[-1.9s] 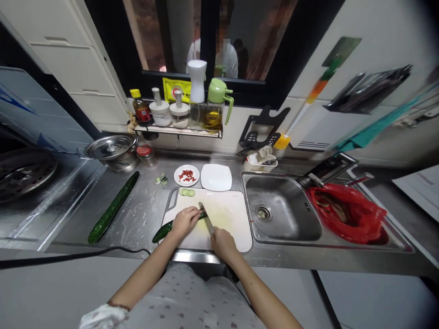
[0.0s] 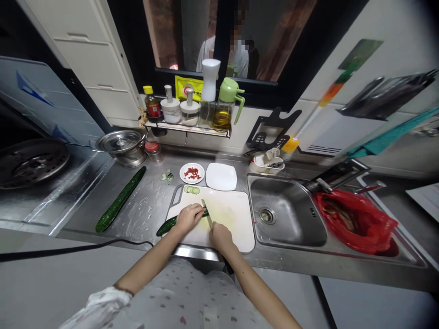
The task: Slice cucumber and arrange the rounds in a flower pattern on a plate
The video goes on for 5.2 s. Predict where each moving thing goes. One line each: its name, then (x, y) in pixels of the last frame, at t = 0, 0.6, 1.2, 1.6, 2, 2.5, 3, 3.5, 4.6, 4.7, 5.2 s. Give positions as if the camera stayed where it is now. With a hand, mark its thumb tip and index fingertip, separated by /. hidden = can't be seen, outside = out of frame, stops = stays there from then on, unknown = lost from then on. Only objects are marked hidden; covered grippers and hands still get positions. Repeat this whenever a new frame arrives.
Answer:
kitchen knife with black handle: (209, 219) (207, 213) (211, 225) (207, 216) (209, 219) (211, 224) (208, 215) (212, 225) (222, 223) (222, 223) (228, 222)
thin cucumber round: hidden hidden hidden hidden hidden hidden hidden hidden (210, 212) (211, 212) (201, 201)
left hand: (203, 212)/(206, 211) (203, 212)/(206, 211) (203, 212)/(206, 211) (203, 212)/(206, 211) (203, 212)/(206, 211) (202, 212)/(206, 211) (203, 212)/(206, 211) (202, 213)/(205, 211) (209, 211)/(210, 206) (209, 212)/(211, 208) (198, 201)/(198, 198)
right hand: (215, 230)/(212, 229) (212, 224)/(210, 223) (217, 237)/(215, 236) (213, 227)/(211, 226) (215, 230)/(212, 229) (216, 235)/(214, 235) (213, 226)/(211, 225) (218, 234)/(216, 235) (229, 233)/(229, 217) (230, 234)/(229, 219) (239, 237)/(239, 224)

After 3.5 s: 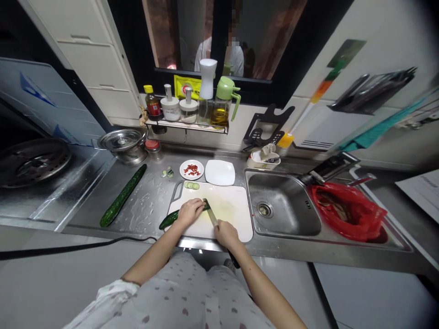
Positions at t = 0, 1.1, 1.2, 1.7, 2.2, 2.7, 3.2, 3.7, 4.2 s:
kitchen knife with black handle: (213, 218) (222, 216) (222, 216) (228, 215) (228, 215) (226, 214) (219, 206) (211, 206) (210, 206)
thin cucumber round: hidden (211, 205) (211, 205) (202, 196) (199, 187) stops
left hand: (203, 206)/(206, 205) (209, 204)/(210, 200) (210, 205)/(211, 202) (198, 195)/(199, 193) (194, 187)/(196, 184) (196, 186)/(197, 186) (203, 204)/(204, 202) stops
right hand: (219, 226)/(217, 227) (229, 225)/(229, 210) (230, 226)/(229, 211) (238, 228)/(238, 216) (238, 228)/(238, 216) (236, 226)/(235, 216) (224, 217)/(224, 219) (216, 217)/(215, 216) (215, 218)/(214, 217)

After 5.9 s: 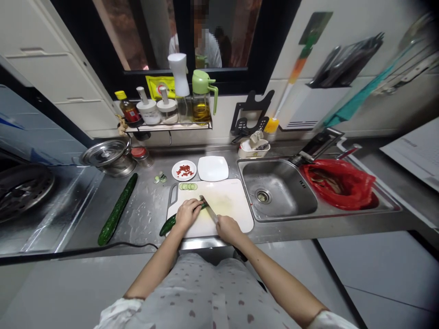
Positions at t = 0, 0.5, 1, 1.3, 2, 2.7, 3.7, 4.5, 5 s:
right hand: (219, 223)/(217, 222) (218, 222)/(216, 222) (217, 221)/(214, 220) (218, 223)/(216, 223) (215, 222)/(213, 220) (218, 224)/(216, 224) (219, 225)/(216, 224) (225, 231)/(222, 231) (230, 223)/(227, 222)

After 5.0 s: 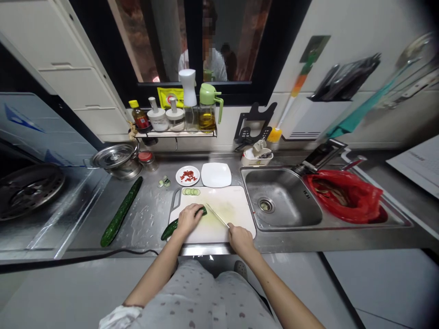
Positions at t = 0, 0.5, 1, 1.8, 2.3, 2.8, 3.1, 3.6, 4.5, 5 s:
kitchen knife with black handle: (221, 219) (224, 217) (227, 221) (229, 215) (228, 214) (223, 214) (220, 212) (216, 213) (210, 211) (209, 211)
thin cucumber round: hidden (212, 208) (215, 210) (201, 192) stops
left hand: (202, 210)/(204, 206) (206, 206)/(206, 198) (213, 210)/(215, 207) (197, 191)/(199, 189) (198, 191)/(198, 192) (200, 206)/(200, 205) (201, 209)/(201, 209) (200, 209)/(201, 209) (203, 212)/(204, 208) (202, 212)/(205, 208)
right hand: (232, 230)/(229, 229) (232, 229)/(232, 216) (235, 232)/(234, 219) (238, 229)/(238, 219) (237, 228)/(237, 218) (233, 226)/(232, 219) (229, 224)/(227, 220) (226, 223)/(225, 219) (216, 220)/(216, 221) (216, 221)/(216, 222)

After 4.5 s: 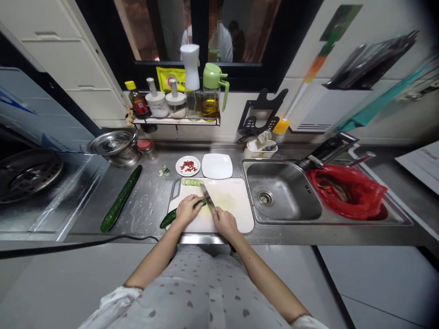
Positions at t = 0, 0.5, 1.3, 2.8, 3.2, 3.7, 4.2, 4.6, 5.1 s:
right hand: (215, 212)/(215, 213) (215, 212)/(215, 213) (219, 217)/(217, 219) (218, 220)/(215, 220) (216, 218)/(213, 217) (215, 218)/(213, 218) (216, 219)/(214, 219) (212, 212)/(210, 211) (217, 220)/(215, 220)

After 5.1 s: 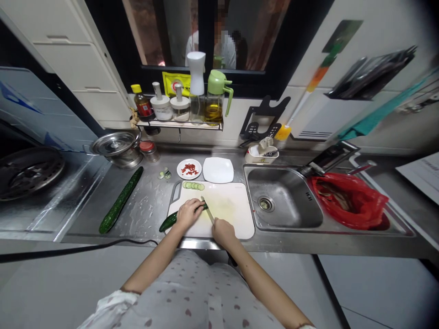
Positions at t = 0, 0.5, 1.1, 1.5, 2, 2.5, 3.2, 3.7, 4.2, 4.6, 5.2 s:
kitchen knife with black handle: (209, 214) (207, 209) (205, 204) (208, 210) (214, 215) (220, 210) (226, 213) (232, 213) (231, 212) (228, 212) (216, 206)
thin cucumber round: hidden hidden hidden hidden hidden (213, 202) (213, 200) (204, 188) stops
left hand: (202, 207)/(205, 203) (202, 207)/(203, 204) (202, 207)/(203, 204) (202, 207)/(202, 204) (202, 207)/(203, 203) (199, 196)/(201, 192) (210, 199)/(210, 198) (201, 187)/(202, 185) (202, 185)/(202, 186) (200, 184)/(200, 185) (202, 205)/(203, 203)
right hand: (217, 225)/(214, 225) (214, 220)/(212, 220) (210, 213)/(209, 212) (214, 220)/(213, 219) (222, 224)/(220, 226) (230, 221)/(229, 212) (237, 224)/(236, 213) (243, 227)/(243, 216) (242, 226)/(241, 216) (238, 222)/(237, 214) (222, 217)/(222, 219)

